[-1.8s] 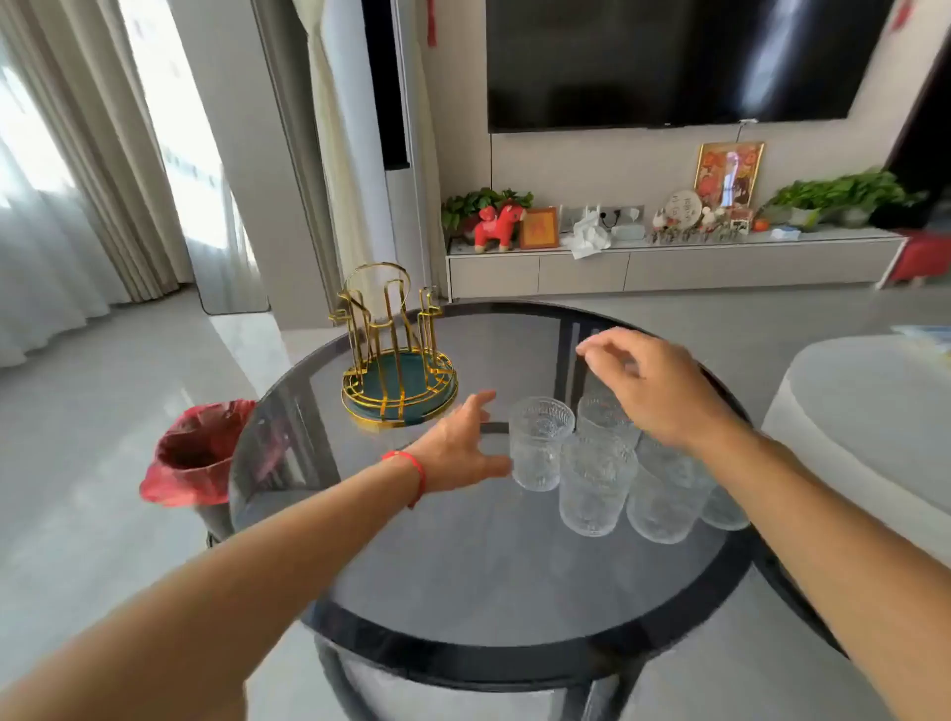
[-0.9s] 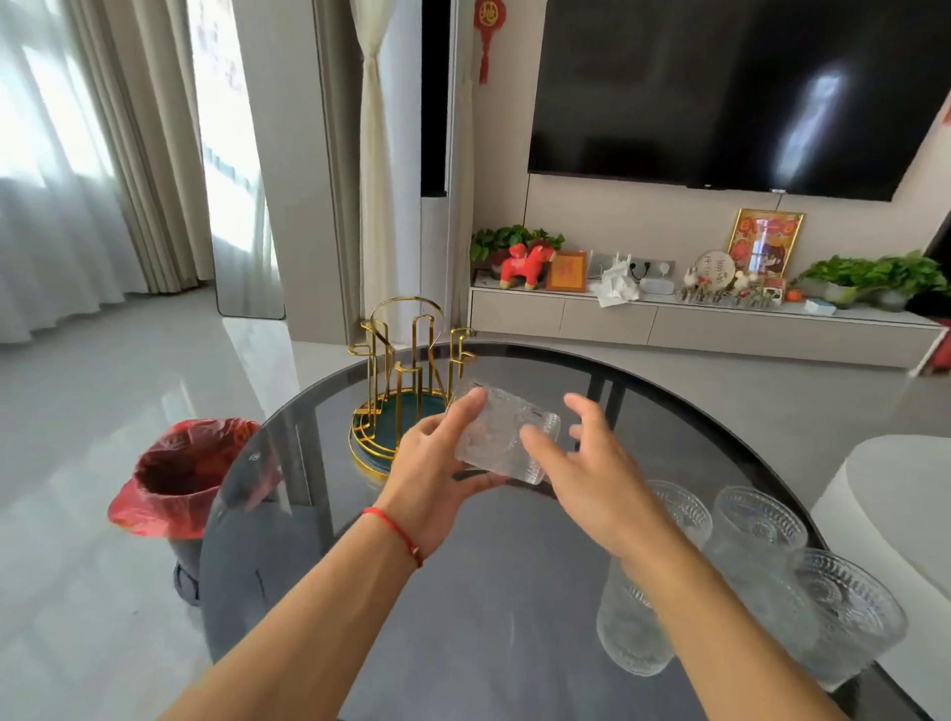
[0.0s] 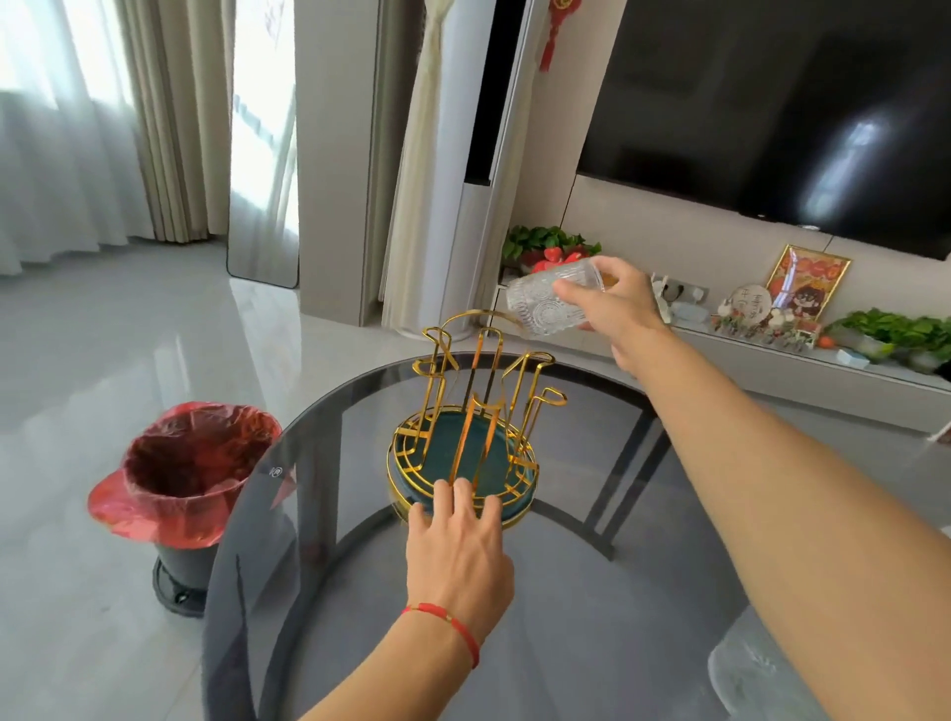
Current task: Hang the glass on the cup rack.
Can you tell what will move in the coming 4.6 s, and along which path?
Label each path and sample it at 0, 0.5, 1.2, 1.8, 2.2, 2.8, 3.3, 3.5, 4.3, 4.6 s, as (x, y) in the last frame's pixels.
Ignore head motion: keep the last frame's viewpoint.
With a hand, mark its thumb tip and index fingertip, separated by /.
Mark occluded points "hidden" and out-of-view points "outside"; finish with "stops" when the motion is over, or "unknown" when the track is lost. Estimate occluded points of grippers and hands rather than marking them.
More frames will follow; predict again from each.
clear ribbed glass: (553, 297) (484, 352) (476, 348) stops
clear ribbed glass: outside outside outside outside (745, 712) (600, 519) (597, 338) (553, 257) (426, 325) (420, 349)
left hand: (498, 539)/(488, 493) (527, 538)/(512, 478) (503, 531)/(498, 469) outside/(681, 679) outside/(713, 612) (653, 524)/(564, 467) (493, 523)/(481, 468) (499, 524)/(487, 470) (483, 552)/(490, 493) (482, 527)/(487, 471)
right hand: (553, 283)/(587, 256) (488, 352)/(478, 307) (627, 461)/(601, 434) outside/(708, 678) outside/(702, 640) (641, 518)/(594, 499) (622, 319)/(637, 311) (564, 231)/(597, 228) (414, 312)/(428, 274) (415, 329)/(419, 304)

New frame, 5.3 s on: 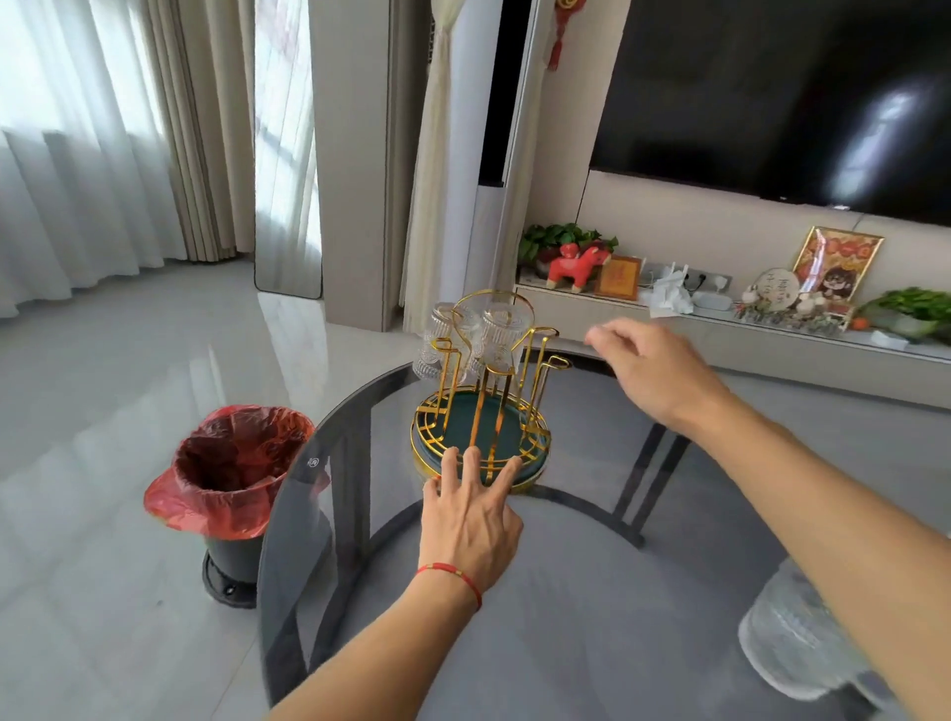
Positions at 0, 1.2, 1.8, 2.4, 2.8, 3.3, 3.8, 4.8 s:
clear ribbed glass: (795, 635) (777, 635) (626, 532) (640, 352) (575, 330) (543, 359) stops
left hand: (509, 498)/(509, 451) (850, 684)/(787, 549) (626, 477)/(608, 492) (517, 516)/(509, 456) (513, 516)/(504, 457) (513, 520)/(502, 458) (513, 517)/(502, 457) outside/(907, 652)
right hand: (592, 325)/(585, 348) outside/(918, 582) (668, 539)/(653, 525) (654, 331)/(696, 315) (572, 303)/(604, 276) (524, 351)/(537, 320) (543, 344)/(540, 321) outside

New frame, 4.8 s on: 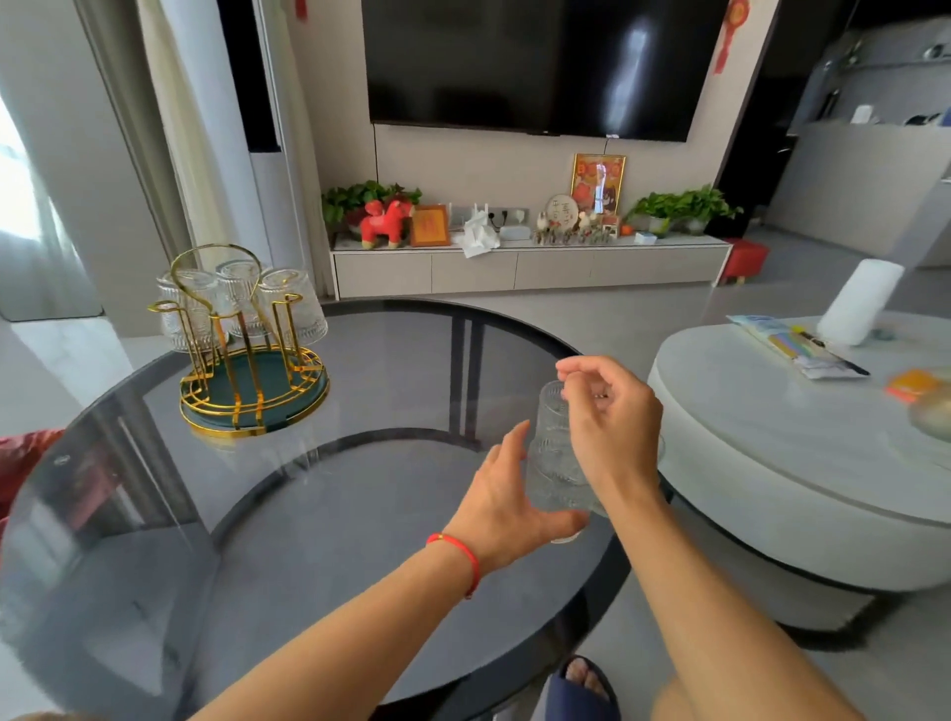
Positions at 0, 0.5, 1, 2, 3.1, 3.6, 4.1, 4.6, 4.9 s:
clear ribbed glass: (562, 479) (453, 447) (370, 406) (168, 306) (178, 340) stops
clear ribbed glass: (623, 459) (623, 459) (623, 459) (623, 459) (623, 459) (623, 459) (563, 485) (426, 471) (400, 419)
left hand: (589, 517)/(532, 423) (470, 440)/(439, 403) (346, 374)/(343, 380) (280, 450)/(275, 410) (307, 463)/(314, 420) (457, 524)/(471, 481) (495, 535)/(488, 465) (441, 478)/(405, 419) (398, 424)/(364, 398)
right hand: (578, 378)/(557, 368) (547, 383)/(518, 397) (407, 396)/(387, 396) (168, 283)/(177, 238) (441, 447)/(418, 404) (580, 447)/(637, 392) (533, 481)/(569, 431) (441, 431)/(446, 413) (432, 404)/(404, 417)

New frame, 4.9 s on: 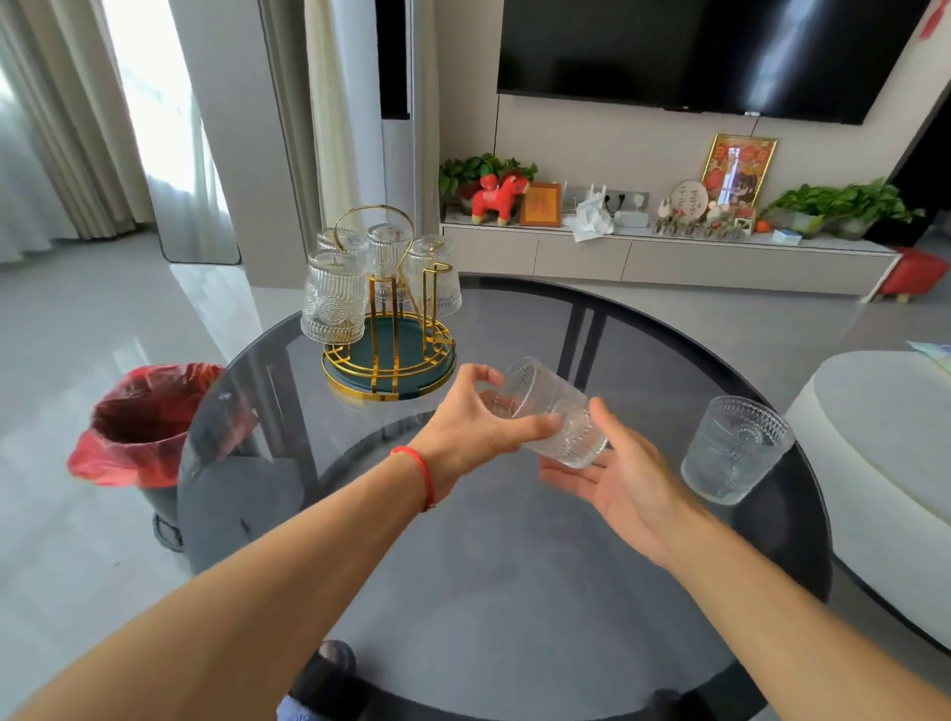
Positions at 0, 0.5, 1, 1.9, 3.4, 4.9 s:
clear ribbed glass: (553, 413) (506, 308) (439, 273) (435, 300) (435, 300) hidden
clear ribbed glass: (734, 450) (734, 450) (734, 450) (734, 450) (504, 405) (370, 313)
left hand: (562, 420)/(511, 383) (430, 417)/(420, 380) (425, 414)/(412, 383) (435, 422)/(421, 381) (495, 380)/(479, 362) (402, 424)/(399, 395)
right hand: (589, 402)/(551, 410) (518, 289)/(548, 272) (425, 245)/(454, 214) (484, 356)/(493, 299) (533, 402)/(517, 394) (351, 279)/(374, 256)

